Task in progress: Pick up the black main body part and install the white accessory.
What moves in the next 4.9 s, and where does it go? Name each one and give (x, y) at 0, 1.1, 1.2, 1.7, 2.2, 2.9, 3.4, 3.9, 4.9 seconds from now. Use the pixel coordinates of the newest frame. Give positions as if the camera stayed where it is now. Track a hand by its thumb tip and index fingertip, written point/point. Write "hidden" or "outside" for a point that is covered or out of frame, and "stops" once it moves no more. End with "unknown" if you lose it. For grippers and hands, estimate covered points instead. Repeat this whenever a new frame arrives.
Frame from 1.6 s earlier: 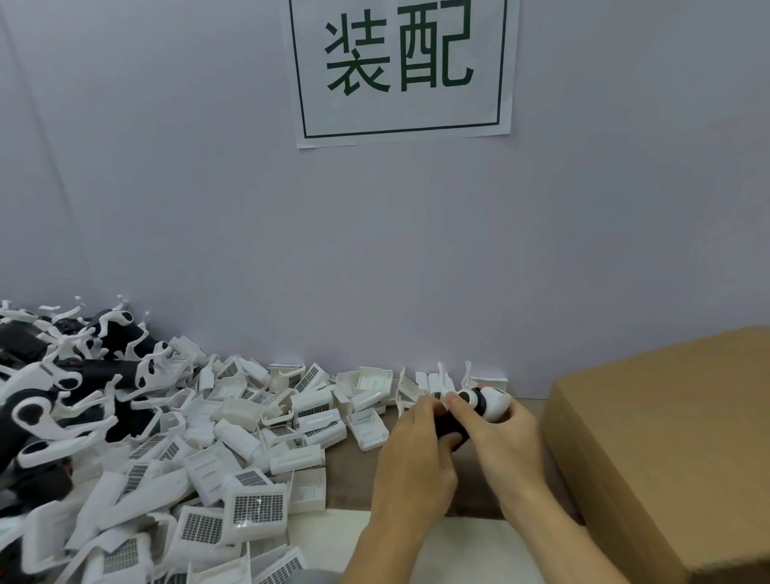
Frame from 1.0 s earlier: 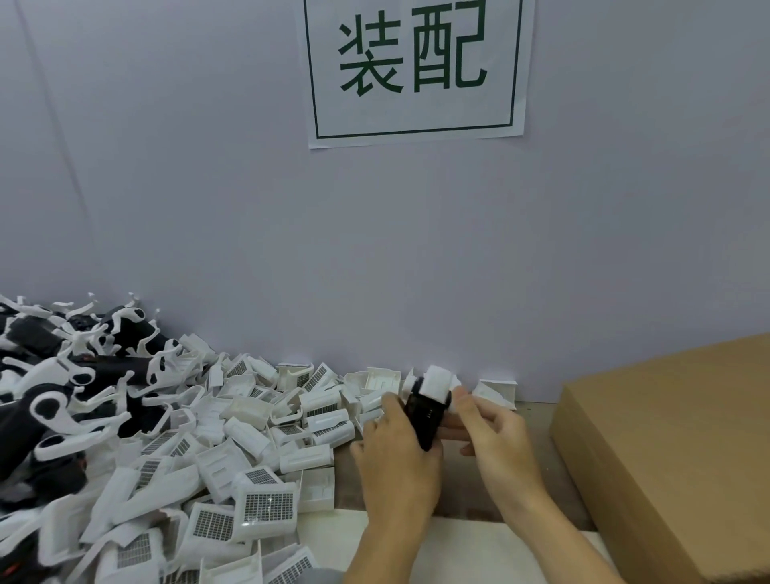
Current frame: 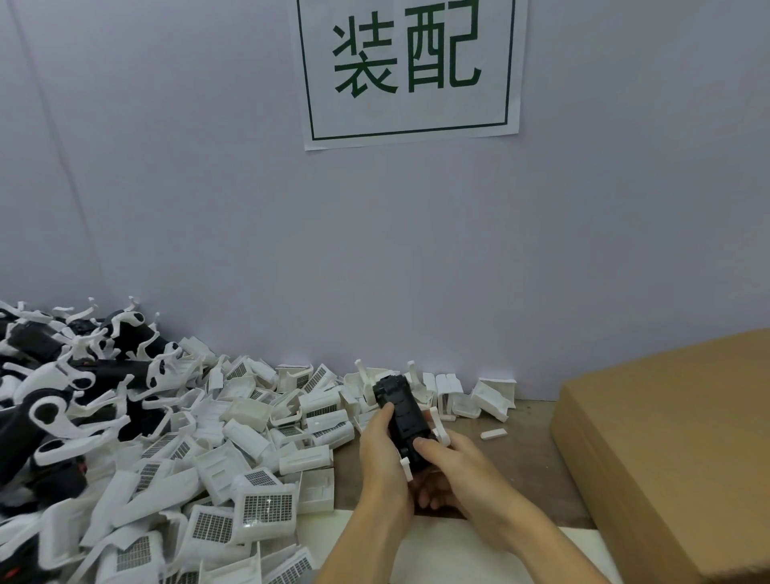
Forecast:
white cover with grid pattern: (490, 401) (490, 401) (490, 401) (490, 401) (490, 401) (490, 401) (490, 401) (490, 401) (469, 399)
left hand: (395, 404)/(425, 417) (397, 408)/(414, 417) (396, 409)/(414, 421) (398, 408)/(416, 420) (397, 407)/(414, 415) (398, 407)/(414, 417) (397, 405)/(414, 411) (381, 405)/(415, 417) (403, 387)/(415, 405)
right hand: (411, 440)/(404, 447) (412, 448)/(408, 454) (412, 452)/(407, 455) (409, 455)/(406, 457) (413, 445)/(409, 453) (413, 453)/(406, 456) (420, 462)/(410, 460) (419, 451)/(405, 455) (482, 423)/(474, 433)

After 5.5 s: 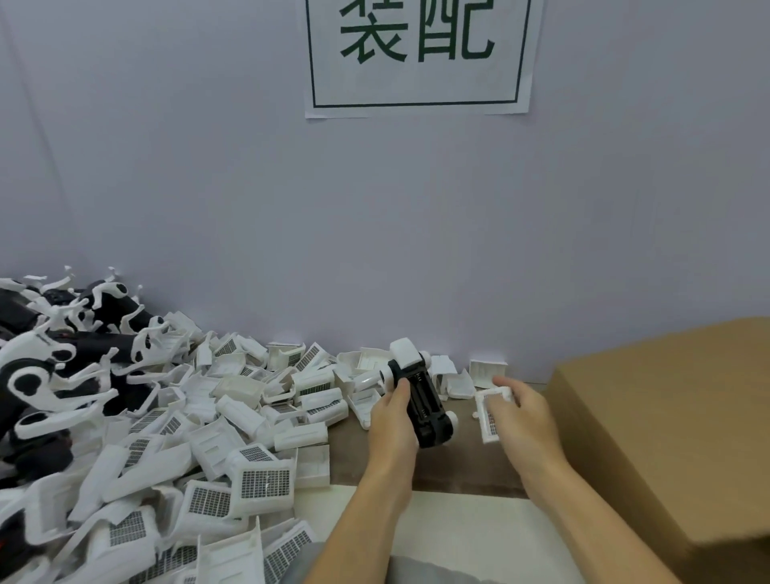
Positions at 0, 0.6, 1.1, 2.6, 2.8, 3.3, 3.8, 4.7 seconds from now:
black robot dog body with white legs: (421, 400) (435, 406) (436, 409) (441, 409) (447, 413) (444, 405) (449, 402) (451, 386)
white cover with grid pattern: (493, 413) (446, 398) (446, 403) (445, 405) (451, 408) (445, 395) (452, 394) hidden
left hand: (403, 381)/(423, 384) (412, 372)/(454, 377) (431, 370)/(457, 377) (437, 375)/(457, 386) (439, 380)/(461, 395) (438, 386)/(457, 387) (454, 395)/(458, 382) (408, 327)/(414, 321)
right hand: (488, 397)/(489, 375) (431, 385)/(444, 357) (443, 384)/(453, 375) (447, 386)/(429, 391) (454, 385)/(442, 393) (451, 389)/(438, 383) (461, 385)/(450, 382) (491, 378)/(454, 394)

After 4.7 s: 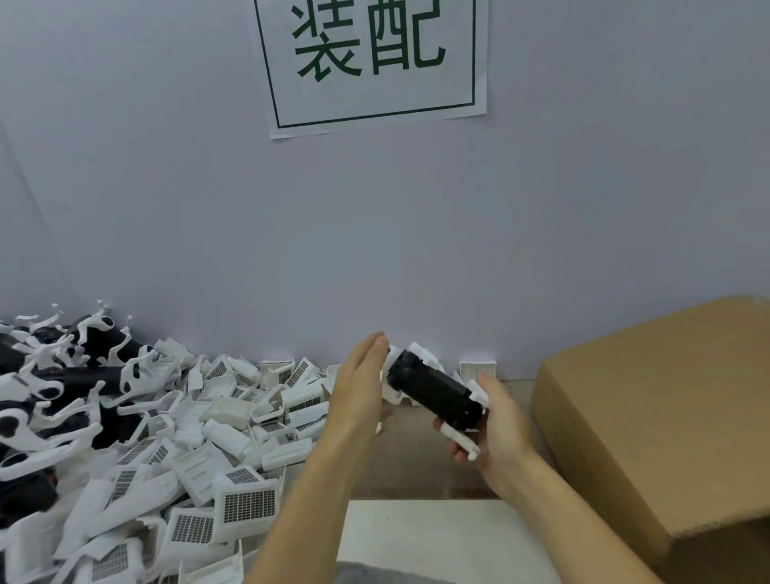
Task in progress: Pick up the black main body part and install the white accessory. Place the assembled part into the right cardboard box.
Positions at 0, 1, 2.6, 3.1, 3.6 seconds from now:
black robot dog body with white legs: (436, 390) (407, 406) hidden outside outside
left hand: (383, 336)/(390, 329) (393, 344)/(389, 359) (417, 438)/(438, 442) (396, 452)/(423, 455) (395, 455)/(423, 460)
right hand: (472, 379)/(437, 398) (406, 429)/(411, 398) unknown

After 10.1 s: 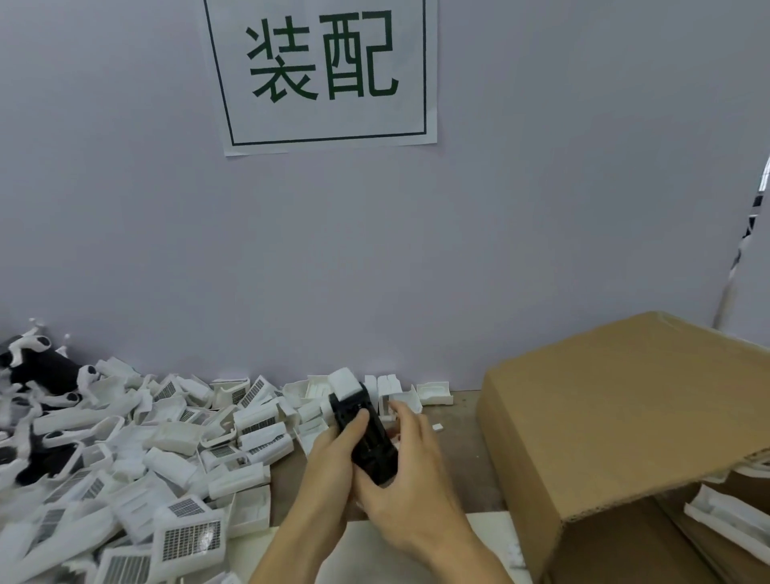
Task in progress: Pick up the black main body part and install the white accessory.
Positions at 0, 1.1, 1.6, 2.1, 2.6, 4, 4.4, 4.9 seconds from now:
black robot dog body with white legs: (365, 434) (412, 440) (359, 424) (345, 432) (363, 427) (362, 429) (317, 437) (352, 426)
left hand: (369, 413)/(387, 420) (403, 460)/(422, 430) (348, 408)/(361, 399) (346, 402)/(360, 415) (357, 419)/(372, 417) (361, 418)/(371, 417) (315, 415)/(328, 422) (359, 416)/(360, 406)
right hand: (346, 461)/(378, 399) (392, 414)/(413, 399) (419, 415)/(408, 413) (397, 460)/(388, 462) (361, 463)/(351, 454) (366, 467)/(357, 435) (373, 467)/(361, 443) (363, 466)/(348, 449)

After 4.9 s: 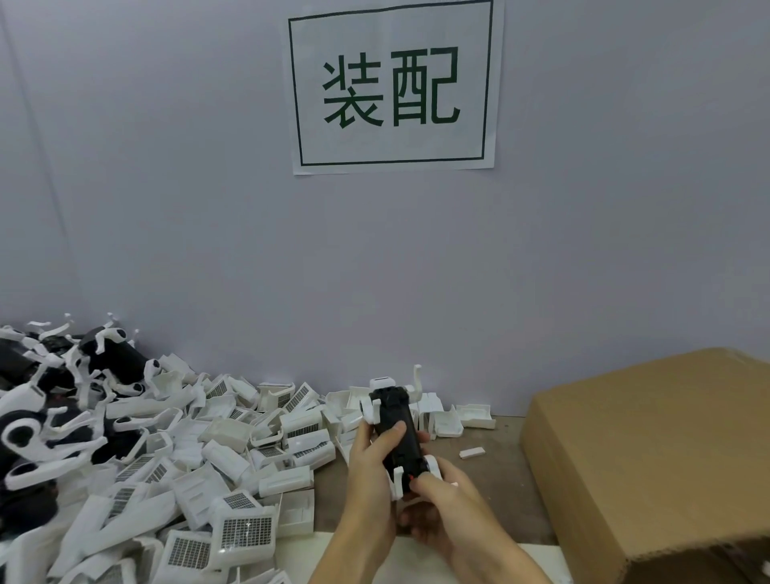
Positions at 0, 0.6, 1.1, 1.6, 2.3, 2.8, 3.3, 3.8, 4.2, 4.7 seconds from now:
black robot dog body with white legs: (398, 438) (328, 419) (324, 406) (385, 423) (417, 455) (430, 453) (444, 456) (455, 444) (419, 432) (456, 435)
white cover with grid pattern: (359, 449) (359, 449) (414, 435) (472, 420) (441, 450) (445, 450) (445, 458) (456, 437) (419, 421) hidden
left hand: (407, 428)/(406, 419) (324, 399)/(329, 398) (322, 371)/(342, 377) (400, 412)/(391, 402) (421, 408)/(457, 432) (443, 423)/(454, 424) (436, 431)/(452, 432) (462, 435)/(470, 438) (435, 425)/(429, 426) (407, 396)/(405, 387)
right hand: (407, 480)/(393, 460) (429, 488)/(414, 470) (351, 470)/(357, 433) (467, 433)/(487, 411) (419, 446)/(434, 436) (429, 443)/(440, 438) (445, 429)/(426, 444) (460, 426)/(440, 428) (438, 429)/(440, 423) (487, 423)/(462, 445)

